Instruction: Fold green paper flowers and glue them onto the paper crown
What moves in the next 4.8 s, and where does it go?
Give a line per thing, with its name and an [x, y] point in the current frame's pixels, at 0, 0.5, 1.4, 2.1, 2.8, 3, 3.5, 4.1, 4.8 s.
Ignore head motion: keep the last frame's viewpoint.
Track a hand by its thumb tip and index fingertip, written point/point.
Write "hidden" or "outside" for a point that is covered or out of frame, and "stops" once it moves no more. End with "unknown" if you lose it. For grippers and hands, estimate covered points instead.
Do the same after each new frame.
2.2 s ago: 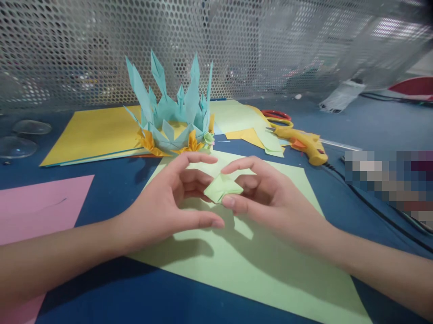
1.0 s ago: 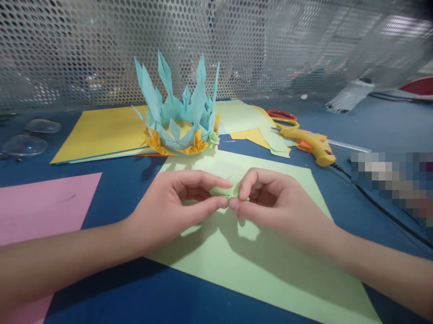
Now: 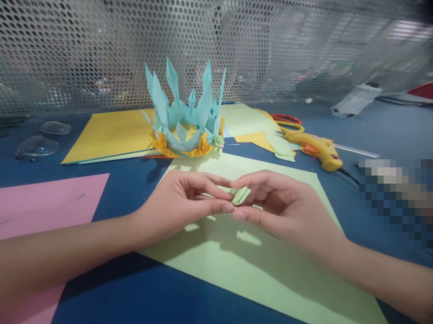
green folded paper flower: [239, 195] [240, 196] [236, 200] [237, 208] [234, 204] [230, 194] [234, 207] [237, 211] [233, 195]
left hand: [236, 208]/[237, 205] [237, 206]/[238, 209] [233, 198]/[235, 208] [226, 209]/[230, 214] [234, 214]/[229, 214] [233, 199]/[228, 204] [234, 212]/[226, 218] [232, 220]/[222, 211] [234, 212]/[246, 197]
right hand: [227, 216]/[230, 190] [233, 209]/[229, 195] [239, 209]/[222, 185] [239, 216]/[223, 188] [236, 219]/[222, 193] [236, 192]/[226, 182] [227, 215]/[230, 210] [237, 220]/[238, 221] [239, 203]/[241, 214]

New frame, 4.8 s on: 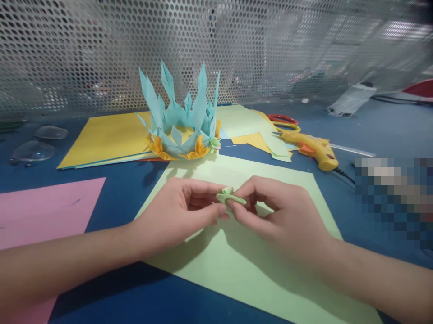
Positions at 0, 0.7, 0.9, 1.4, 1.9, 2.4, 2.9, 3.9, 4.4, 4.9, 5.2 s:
green folded paper flower: [229, 198] [223, 197] [223, 204] [223, 203] [218, 204] [218, 203] [219, 212] [222, 203] [222, 197] [219, 218] [219, 208]
left hand: [230, 215]/[242, 199] [218, 199]/[235, 207] [218, 207]/[228, 221] [221, 217]/[251, 200] [213, 203]/[248, 184] [214, 213]/[241, 180] [213, 219]/[246, 192] [233, 231]/[238, 174] [221, 201]/[235, 171] [216, 222]/[236, 196] [213, 212]/[233, 178]
right hand: [235, 205]/[237, 216] [232, 204]/[230, 207] [237, 206]/[226, 217] [234, 201]/[228, 208] [237, 211]/[224, 204] [226, 208]/[228, 210] [243, 205]/[231, 221] [243, 200]/[235, 208] [239, 205]/[232, 215] [235, 221]/[228, 228] [236, 209]/[233, 222]

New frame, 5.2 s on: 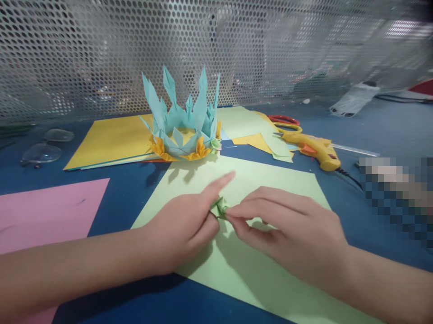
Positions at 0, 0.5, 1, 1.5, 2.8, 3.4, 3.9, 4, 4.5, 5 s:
green folded paper flower: [220, 208] [227, 194] [226, 204] [227, 197] [230, 201] [227, 204] [225, 209] [222, 208] [222, 217] [229, 208]
left hand: [215, 212]/[234, 178] [220, 195]/[232, 193] [234, 213]/[243, 200] [232, 201]/[250, 195] [233, 202]/[248, 205] [238, 212]/[242, 199] [221, 216]/[239, 207] [218, 216]/[238, 209] [231, 230]/[241, 210] [233, 214]/[246, 200]
right hand: [237, 209]/[234, 221] [239, 204]/[235, 216] [237, 203]/[235, 216] [238, 201]/[235, 213] [240, 207]/[233, 216] [247, 228]/[236, 230] [241, 223]/[239, 224] [248, 206]/[249, 209] [288, 139]/[286, 145] [303, 141]/[323, 153]

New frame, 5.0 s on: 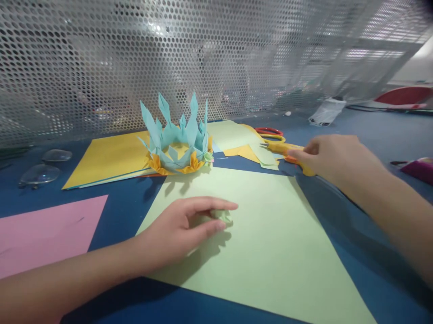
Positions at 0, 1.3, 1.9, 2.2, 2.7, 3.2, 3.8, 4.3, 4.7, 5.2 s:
green folded paper flower: [223, 217] [219, 216] [224, 198] [223, 208] [216, 200] [215, 207] [206, 208] [215, 224] [218, 232] [213, 220]
yellow hot glue gun: [292, 151] [299, 151] [299, 151] [299, 151] [299, 151] [299, 151] [299, 151] [294, 151] [292, 144] [299, 120]
left hand: [226, 222]/[238, 209] [234, 204]/[225, 214] [221, 197]/[229, 190] [222, 199]/[234, 202] [209, 195]/[231, 194] [212, 201]/[228, 206] [213, 200]/[217, 217] [226, 224]/[227, 238] [235, 238]/[232, 246] [228, 224]/[227, 231]
right hand: [287, 151]/[304, 161] [236, 228]/[233, 232] [244, 204]/[234, 206] [240, 219]/[234, 224] [229, 217]/[231, 219] [226, 220]/[228, 223] [231, 213]/[230, 205] [284, 154]/[287, 148] [289, 150]/[293, 146] [280, 151]/[290, 142]

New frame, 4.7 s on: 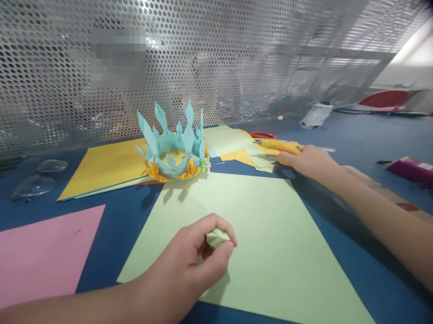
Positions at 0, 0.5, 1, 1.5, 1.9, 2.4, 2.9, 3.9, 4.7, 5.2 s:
green folded paper flower: [217, 238] [212, 226] [214, 230] stops
yellow hot glue gun: [286, 148] [289, 126] [280, 170] [280, 174] [283, 173] [287, 172] [290, 171] [292, 170] [293, 169] [296, 170]
left hand: [235, 243]/[231, 251] [226, 229]/[226, 237] [232, 238]/[230, 240] stops
right hand: [283, 153]/[286, 150] [274, 156]/[282, 147] [272, 181]/[290, 174] [267, 180]/[271, 175] [272, 178]/[274, 175] [276, 176]/[275, 172] [280, 172]/[278, 174] [279, 174]/[275, 174] [277, 173]/[276, 175] [274, 175]/[258, 166]

